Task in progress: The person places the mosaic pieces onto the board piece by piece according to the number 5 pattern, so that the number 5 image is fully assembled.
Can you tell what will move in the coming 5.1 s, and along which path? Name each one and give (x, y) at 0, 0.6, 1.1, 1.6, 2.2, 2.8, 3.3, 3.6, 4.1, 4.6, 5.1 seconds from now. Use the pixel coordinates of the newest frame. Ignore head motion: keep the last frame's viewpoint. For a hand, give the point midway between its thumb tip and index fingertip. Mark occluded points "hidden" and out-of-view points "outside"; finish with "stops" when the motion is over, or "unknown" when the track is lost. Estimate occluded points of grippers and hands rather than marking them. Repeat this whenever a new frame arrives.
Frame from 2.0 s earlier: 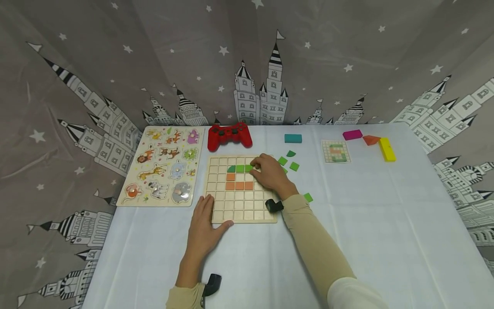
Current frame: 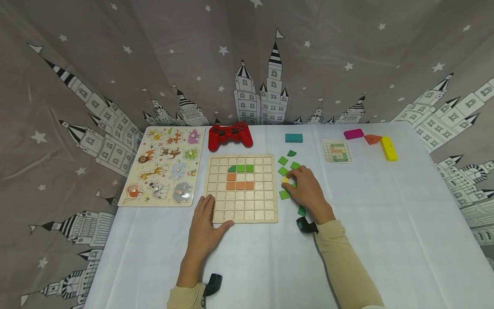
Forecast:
light green square tile: (295, 166) (295, 166) (295, 166) (295, 166) (294, 166) (274, 164) (258, 168) stops
right hand: (275, 181) (276, 180) (277, 180) (285, 171) (287, 167) (266, 165) (251, 168) (251, 168) (270, 166) (279, 179) (279, 179)

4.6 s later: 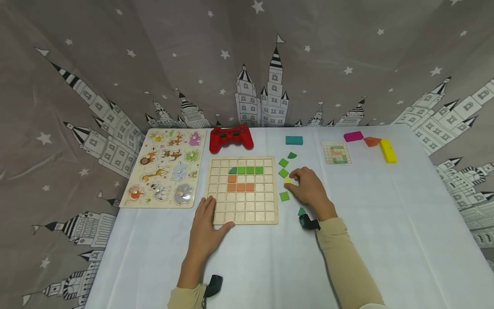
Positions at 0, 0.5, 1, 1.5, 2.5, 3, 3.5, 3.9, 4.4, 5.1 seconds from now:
yellow quarter-circle tile: (287, 180) (290, 180) (288, 180) (266, 185) (260, 187) stops
light green square tile: (308, 199) (308, 199) (308, 199) (308, 199) (308, 199) (308, 199) (308, 199) (308, 199) (307, 197) (276, 197)
right hand: (279, 181) (279, 180) (277, 181) (256, 186) (249, 187) (248, 187) (292, 189) (301, 201) (299, 200) (268, 198)

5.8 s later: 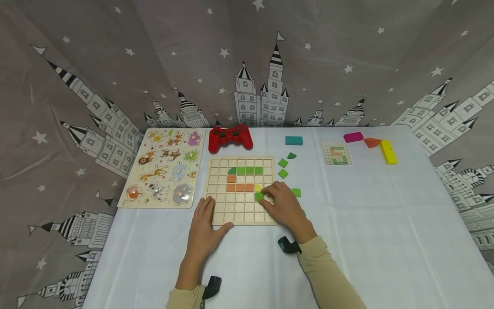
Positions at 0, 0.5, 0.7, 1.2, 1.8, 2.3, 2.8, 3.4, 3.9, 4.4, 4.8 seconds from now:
light green square tile: (296, 192) (296, 192) (296, 192) (296, 192) (296, 192) (296, 192) (282, 194) (260, 206) stops
right hand: (251, 197) (251, 197) (251, 196) (262, 194) (290, 193) (289, 193) (274, 197) (254, 207) stops

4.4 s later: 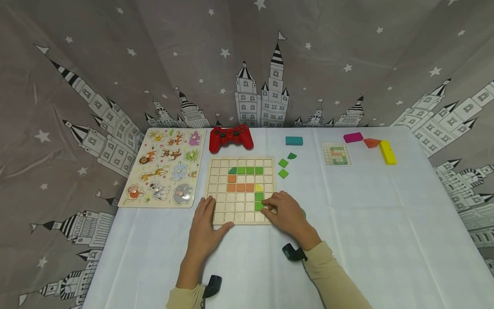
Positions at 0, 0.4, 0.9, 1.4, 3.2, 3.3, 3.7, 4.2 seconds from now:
dark green quarter-circle tile: (303, 213) (303, 213) (303, 213) (300, 213) (260, 216) stops
right hand: (252, 207) (253, 206) (296, 204) (290, 214) (249, 216) stops

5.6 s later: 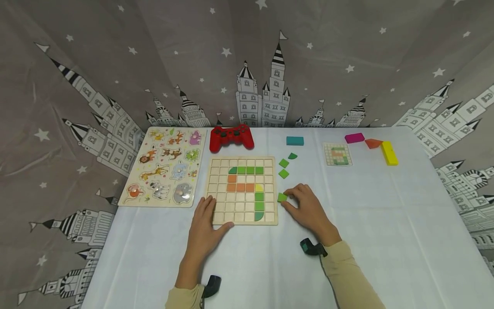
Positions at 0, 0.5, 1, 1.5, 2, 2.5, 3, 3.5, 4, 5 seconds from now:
light green square tile: (283, 197) (254, 212) (250, 215) stops
right hand: (273, 199) (246, 213) (242, 216) (241, 216) (241, 217) (241, 217) (242, 217) (243, 214) (274, 182) (277, 176)

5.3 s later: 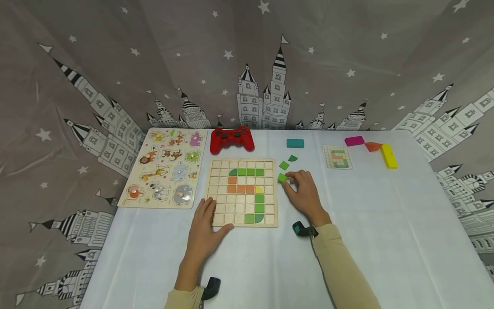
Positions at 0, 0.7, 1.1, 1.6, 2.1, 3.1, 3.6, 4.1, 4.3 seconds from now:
light green square tile: (283, 179) (260, 196) (239, 215) stops
right hand: (275, 179) (252, 197) (233, 215) (233, 217) (233, 217) (266, 179) (283, 158) (287, 164) (287, 167)

